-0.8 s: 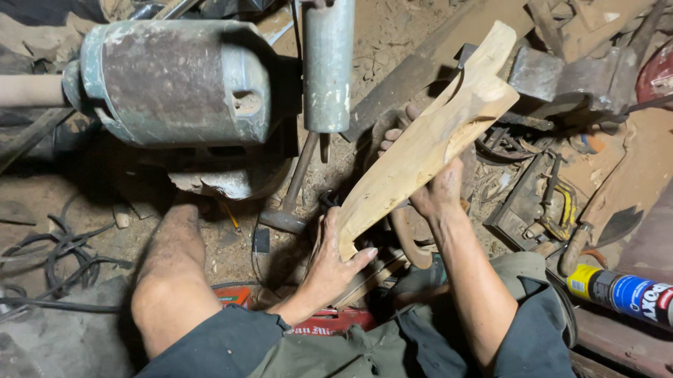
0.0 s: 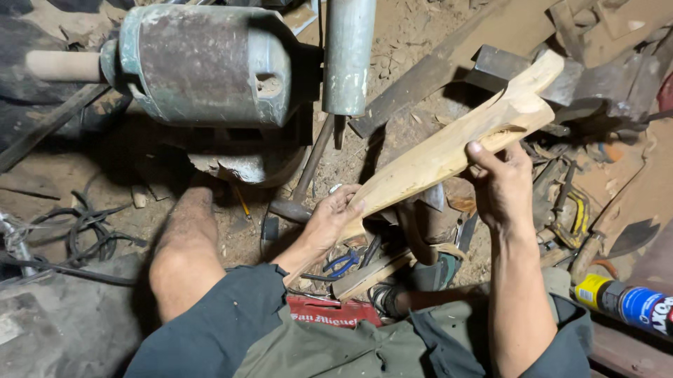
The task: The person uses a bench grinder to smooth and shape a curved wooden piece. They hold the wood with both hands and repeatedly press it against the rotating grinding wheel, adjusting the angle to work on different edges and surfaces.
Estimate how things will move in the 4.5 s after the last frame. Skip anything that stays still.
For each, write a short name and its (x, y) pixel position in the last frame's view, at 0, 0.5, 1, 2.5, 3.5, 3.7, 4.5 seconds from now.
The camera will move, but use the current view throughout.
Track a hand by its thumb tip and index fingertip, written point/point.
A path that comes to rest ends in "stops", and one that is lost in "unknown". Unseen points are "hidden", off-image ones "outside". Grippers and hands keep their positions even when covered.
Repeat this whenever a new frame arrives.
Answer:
curved pale wooden piece: (450, 147) (460, 139) (484, 126) (254, 181) (252, 173) stops
left hand: (363, 205)/(366, 190) (352, 203)/(360, 194) (344, 201)/(349, 207) (255, 153)/(240, 161) (255, 143)/(238, 145) stops
right hand: (471, 141)/(473, 132) (482, 138)/(486, 123) (447, 162)/(465, 135) (361, 160)/(356, 149) (359, 154)/(355, 146) stops

